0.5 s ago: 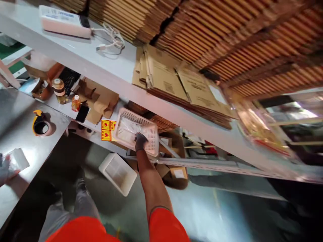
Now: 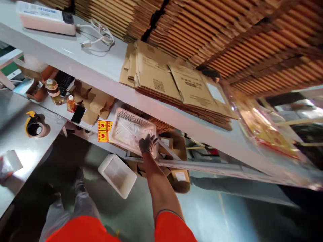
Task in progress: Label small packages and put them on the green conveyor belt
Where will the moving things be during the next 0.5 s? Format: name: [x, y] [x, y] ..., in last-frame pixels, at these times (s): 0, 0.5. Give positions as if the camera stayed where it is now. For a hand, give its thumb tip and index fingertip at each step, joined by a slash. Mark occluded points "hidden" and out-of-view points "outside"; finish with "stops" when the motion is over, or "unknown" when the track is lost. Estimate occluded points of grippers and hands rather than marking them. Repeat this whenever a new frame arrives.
right hand: [144, 138]/[148, 134] [50, 154]/[47, 149]

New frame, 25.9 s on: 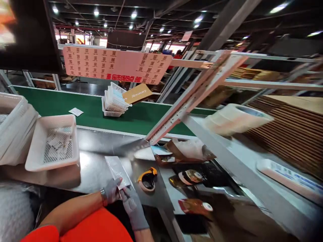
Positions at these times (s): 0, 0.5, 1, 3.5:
clear plastic bag: [118, 173] [114, 176] [103, 179] hidden
left hand: [124, 177]/[128, 186] [119, 182]/[119, 192] [109, 185]/[111, 176] unknown

